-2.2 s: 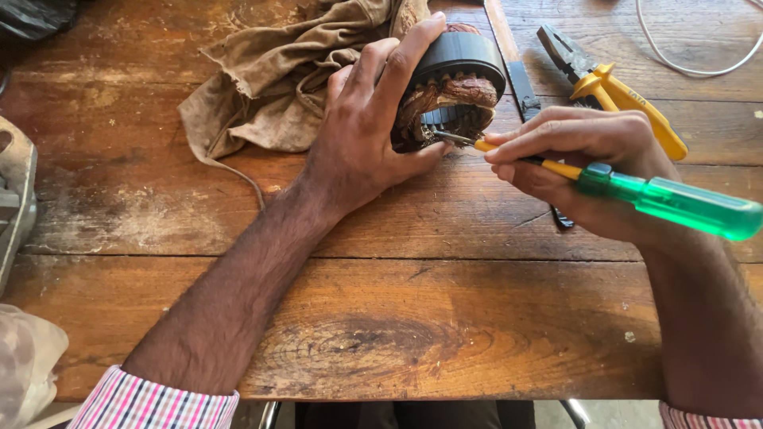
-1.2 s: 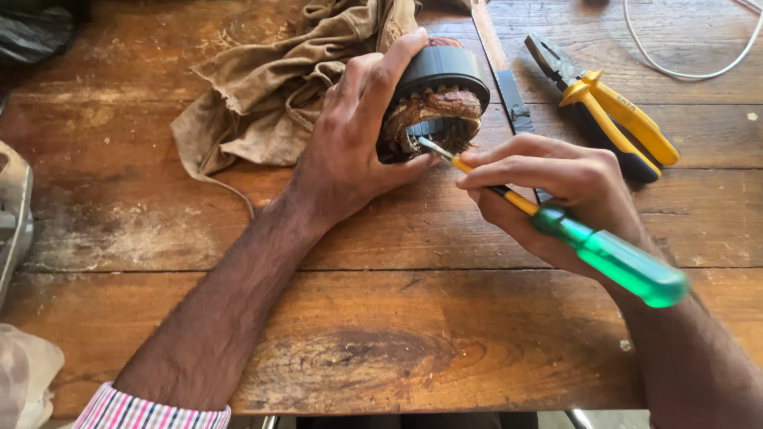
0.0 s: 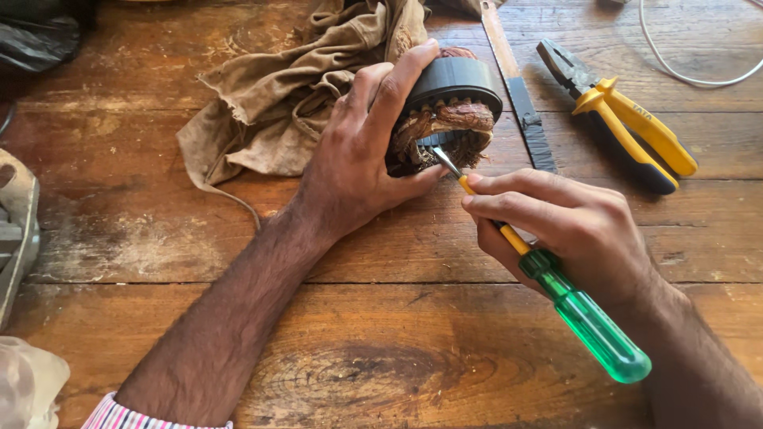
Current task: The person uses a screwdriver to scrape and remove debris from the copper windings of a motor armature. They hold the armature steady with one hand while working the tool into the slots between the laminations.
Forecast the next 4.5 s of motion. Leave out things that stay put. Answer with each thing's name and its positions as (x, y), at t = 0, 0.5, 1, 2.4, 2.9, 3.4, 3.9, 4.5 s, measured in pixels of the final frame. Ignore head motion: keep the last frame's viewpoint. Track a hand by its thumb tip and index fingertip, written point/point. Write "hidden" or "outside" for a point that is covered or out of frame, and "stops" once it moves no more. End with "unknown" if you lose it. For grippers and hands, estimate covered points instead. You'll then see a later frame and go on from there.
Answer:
green-handled screwdriver with yellow shaft: (539, 263) (567, 246) (584, 220) (555, 234) (600, 229) (574, 224) (574, 222) (586, 200)
right hand: (480, 231)/(471, 207) (486, 216)/(482, 201) (494, 201)/(491, 186) (479, 201)/(477, 190) (509, 174)/(512, 166) (491, 177)/(500, 165) (493, 176)/(501, 167) (500, 168)/(502, 152)

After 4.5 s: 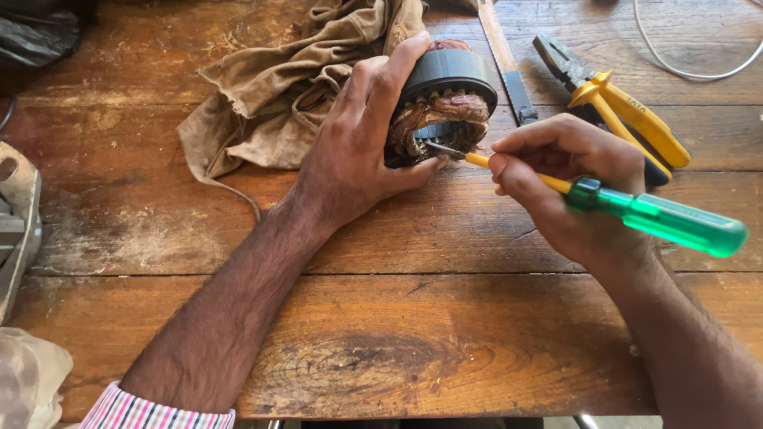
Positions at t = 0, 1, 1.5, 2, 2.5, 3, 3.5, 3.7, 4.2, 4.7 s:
green-handled screwdriver with yellow shaft: (584, 194) (630, 204) (578, 223) (574, 228) (544, 252) (543, 252) (507, 266) (502, 268) (510, 269) (526, 258)
left hand: (444, 166)/(416, 43) (446, 176)/(426, 55) (441, 172)/(427, 56) (443, 172)/(430, 55) (442, 171)/(427, 54) (439, 172)/(427, 55) (443, 168)/(428, 50) (444, 166)/(430, 50) (434, 173)/(426, 53) (433, 169)/(420, 48)
right hand: (497, 163)/(500, 147) (541, 149)/(548, 139) (498, 178)/(503, 161) (493, 190)/(493, 173) (477, 215)/(477, 196) (472, 209)/(476, 191) (468, 234)/(465, 208) (465, 233)/(463, 217) (468, 224)/(467, 199) (471, 212)/(467, 188)

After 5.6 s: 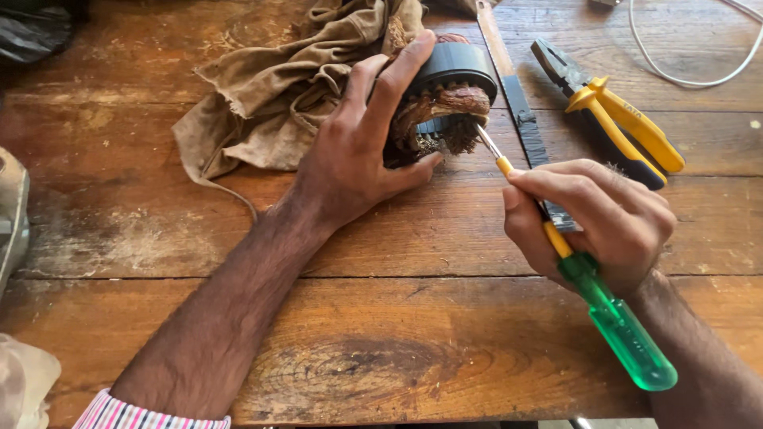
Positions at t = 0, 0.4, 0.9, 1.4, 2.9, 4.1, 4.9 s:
motor stator with copper windings: (442, 95) (427, 96) (421, 99) (425, 98) (414, 92) (418, 103) (418, 92)
green-handled screwdriver with yellow shaft: (576, 266) (589, 285) (579, 288) (558, 253) (547, 215) (516, 236) (486, 238)
left hand: (444, 163)/(419, 48) (428, 151)/(398, 45) (416, 157)/(396, 40) (420, 157)/(399, 37) (416, 166)/(388, 32) (419, 166)/(388, 44) (426, 157)/(383, 34)
right hand: (513, 186)/(520, 177) (519, 211)/(528, 195) (510, 208)/(518, 197) (482, 194)/(485, 182) (495, 183)/(506, 171) (468, 208)/(473, 198) (462, 224)/(456, 197)

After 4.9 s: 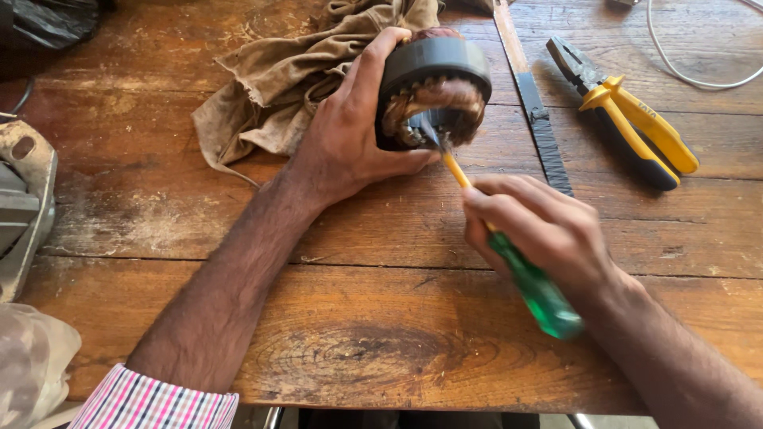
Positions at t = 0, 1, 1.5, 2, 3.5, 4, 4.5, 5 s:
green-handled screwdriver with yellow shaft: (498, 238) (548, 228) (545, 224) (521, 238) (494, 244) (537, 249) (549, 257) (670, 247)
left hand: (439, 155)/(402, 30) (438, 162)/(404, 33) (434, 163)/(411, 30) (437, 157)/(407, 35) (438, 156)/(407, 28) (443, 162)/(413, 33) (446, 164)/(415, 32) (356, 58)/outside
right hand: (474, 224)/(470, 196) (495, 203)/(501, 194) (494, 207)/(493, 191) (487, 206)/(477, 195) (477, 226)/(465, 208) (494, 216)/(491, 203) (507, 221)/(506, 209) (642, 202)/(659, 183)

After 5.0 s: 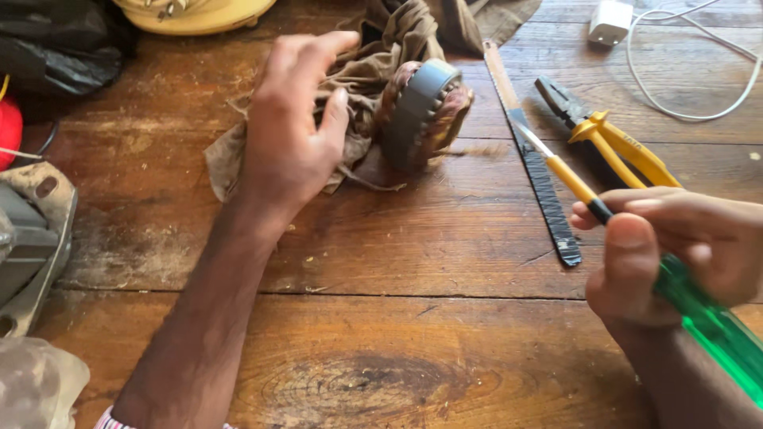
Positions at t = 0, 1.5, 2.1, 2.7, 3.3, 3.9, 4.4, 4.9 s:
motor stator with copper windings: (423, 116) (437, 114) (411, 113) (396, 111) (393, 118) (396, 120) (411, 115) (402, 113)
green-handled screwdriver with yellow shaft: (662, 272) (518, 244) (497, 255) (487, 266) (476, 239) (488, 261) (502, 254) (491, 258)
left hand: (356, 97)/(353, 37) (429, 168)/(408, 61) (406, 170)/(361, 68) (407, 154)/(356, 91) (387, 161)/(326, 62) (387, 173)/(335, 83) (408, 172)/(365, 90) (402, 171)/(353, 98)
right hand: (631, 229)/(647, 210) (476, 214)/(467, 194) (453, 221)/(444, 206) (451, 236)/(441, 217) (441, 219)/(432, 197) (453, 230)/(444, 210) (459, 227)/(455, 205) (450, 230)/(446, 210)

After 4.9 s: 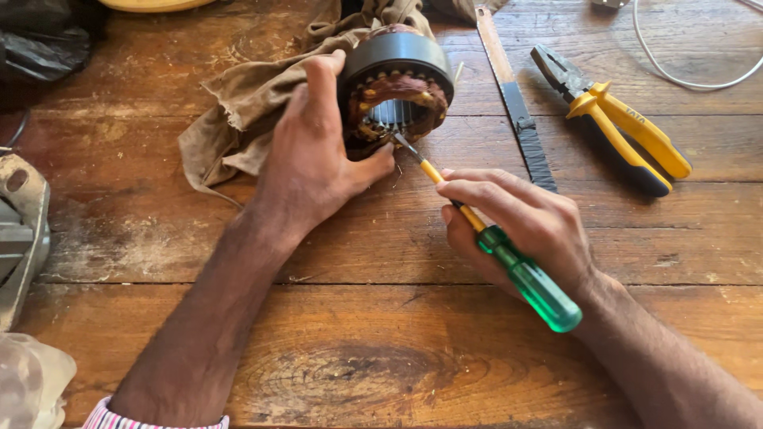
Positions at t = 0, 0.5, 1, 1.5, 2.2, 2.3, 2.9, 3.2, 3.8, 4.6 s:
green-handled screwdriver with yellow shaft: (491, 238) (479, 245) (498, 227) (514, 211) (508, 209) (515, 201) (529, 205) (525, 206) (532, 191) (502, 234)
left hand: (398, 148)/(343, 70) (384, 154)/(330, 73) (400, 153)/(342, 63) (412, 153)/(354, 35) (415, 137)/(353, 25) (415, 140)/(353, 27) (414, 144)/(352, 31) (416, 144)/(353, 32) (415, 151)/(365, 32) (414, 150)/(359, 35)
right hand: (448, 210)/(444, 189) (445, 217)/(436, 195) (452, 199)/(449, 179) (464, 183)/(459, 171) (461, 176)/(455, 162) (466, 172)/(462, 158) (475, 176)/(470, 160) (473, 179)/(466, 163) (476, 173)/(467, 161) (456, 206)/(452, 188)

